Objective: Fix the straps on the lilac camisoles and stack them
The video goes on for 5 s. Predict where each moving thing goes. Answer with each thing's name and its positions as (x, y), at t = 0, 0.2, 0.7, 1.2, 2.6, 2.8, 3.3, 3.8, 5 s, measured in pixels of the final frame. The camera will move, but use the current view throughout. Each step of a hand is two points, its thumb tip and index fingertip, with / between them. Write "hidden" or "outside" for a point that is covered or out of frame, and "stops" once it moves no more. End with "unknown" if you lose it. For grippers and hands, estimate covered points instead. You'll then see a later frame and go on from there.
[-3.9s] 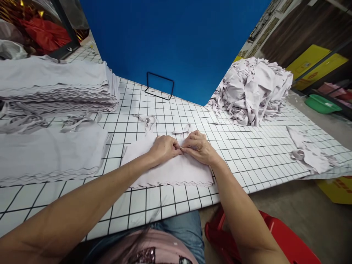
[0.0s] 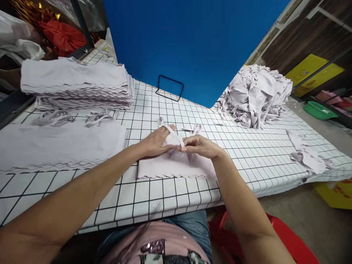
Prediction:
left hand: (175, 146)/(176, 129) (168, 132)/(171, 128) (165, 133)/(164, 135) (162, 138)/(161, 141) (166, 148)/(158, 148) stops
right hand: (181, 150)/(181, 152) (171, 129)/(174, 132) (169, 125)/(172, 125) (166, 138)/(166, 138) (165, 141)/(163, 142) (166, 142)/(165, 144) stops

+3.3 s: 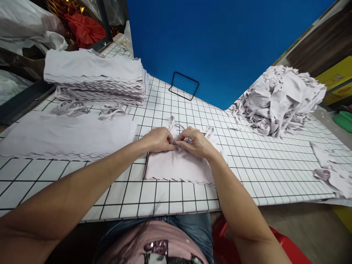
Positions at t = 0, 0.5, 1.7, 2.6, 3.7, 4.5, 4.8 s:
small stack of lilac camisoles: (184, 161) (184, 161) (184, 161) (184, 161) (187, 161) (189, 161) (191, 160)
left hand: (176, 148)/(170, 150) (175, 149)/(169, 149) (174, 149)/(169, 149) (175, 150)/(170, 150) (174, 150)/(169, 149) (163, 159)/(147, 148) (166, 164)/(158, 156)
right hand: (178, 142)/(178, 144) (177, 143)/(177, 145) (178, 144)/(178, 146) (178, 144)/(178, 147) (174, 134)/(181, 139) (226, 173)/(234, 173) (225, 174)/(230, 175)

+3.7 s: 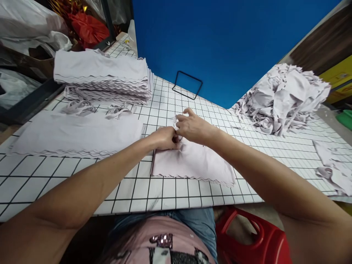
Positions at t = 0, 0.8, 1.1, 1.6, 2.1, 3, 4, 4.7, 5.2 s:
small stack of lilac camisoles: (191, 159) (197, 161) (199, 160) (208, 172) (43, 35) (61, 134) hidden hidden (113, 122)
tangled bunch of lilac camisoles: hidden hidden hidden hidden hidden hidden (267, 109) (259, 128) (221, 143)
left hand: (179, 149)/(174, 147) (169, 157)/(153, 147) (172, 162)/(163, 154) (162, 153)/(160, 149) outside (17, 135)/(19, 133) (205, 128)/(208, 123) (248, 124)/(248, 125) (178, 136)/(178, 125)
right hand: (179, 133)/(185, 138) (229, 170)/(237, 170) (228, 171)/(233, 173) (244, 154)/(240, 157) (133, 47)/(135, 49) (123, 139)/(130, 144) (256, 119)/(278, 113) (256, 133)/(258, 135) (193, 164)/(196, 162)

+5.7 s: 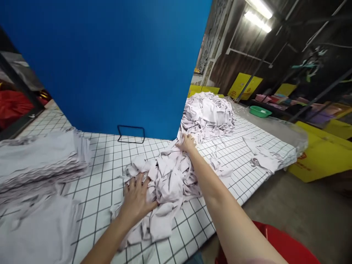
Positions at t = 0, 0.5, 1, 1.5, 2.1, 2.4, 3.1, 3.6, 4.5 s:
tangled bunch of lilac camisoles: (165, 187) (176, 188) (164, 203) (188, 180) (200, 170) (198, 174) (183, 181) stops
lilac camisole: hidden hidden hidden (167, 165) (131, 199) (124, 207) (129, 202) (122, 200) (142, 188)
left hand: (157, 198)/(149, 179) (165, 195)/(165, 177) (144, 218)/(144, 195) (165, 166)/(168, 166) (70, 184)/(65, 179) (91, 197)/(90, 191) (110, 204)/(112, 202) (105, 185)/(117, 185) (133, 202)/(144, 204)
right hand: (178, 142)/(184, 136) (185, 169)/(184, 169) (165, 222)/(166, 190) (214, 157)/(210, 150) (215, 165)/(210, 158) (210, 163)/(205, 152) (191, 159)/(189, 165) (136, 201)/(140, 212) (155, 167)/(158, 174)

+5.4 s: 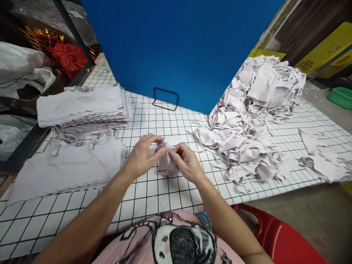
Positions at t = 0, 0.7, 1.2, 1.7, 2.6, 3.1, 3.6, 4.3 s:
lilac camisole: (168, 158) (161, 150) (168, 152) (168, 141) (163, 154) (133, 119) (165, 112) (164, 166)
left hand: (167, 148)/(165, 142) (123, 96)/(120, 104) (129, 117)/(128, 119) (128, 105)/(122, 108) (177, 135)/(179, 139) unknown
right hand: (173, 153)/(175, 157) (208, 174)/(210, 179) (219, 153)/(230, 160) (215, 163)/(211, 161) (180, 146)/(178, 136) (188, 151)/(185, 149) (226, 118)/(228, 103) (205, 173)/(201, 173)

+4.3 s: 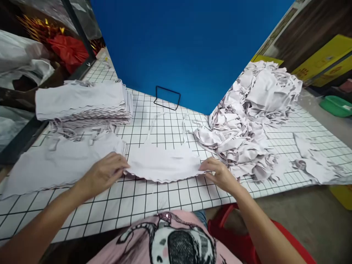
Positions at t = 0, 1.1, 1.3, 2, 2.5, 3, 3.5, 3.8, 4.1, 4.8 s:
lilac camisole: (163, 163) (165, 173) (164, 171) (165, 166) (163, 171) (162, 171) (164, 166) (165, 167) stops
left hand: (123, 167)/(131, 166) (191, 164)/(192, 150) (191, 164)/(192, 151) (190, 164)/(191, 150) (190, 163)/(191, 150) (191, 163)/(192, 149) (190, 163)/(192, 148) (190, 163)/(192, 150) (190, 163)/(191, 150) (187, 162)/(186, 158)
right hand: (204, 170)/(200, 170) (188, 131)/(188, 131) (189, 126)/(189, 127) (197, 112)/(186, 119) (192, 144)/(195, 148) (192, 145)/(194, 146) (216, 166)/(212, 161) (216, 182)/(212, 183) (222, 190)/(217, 192) (197, 151)/(197, 154)

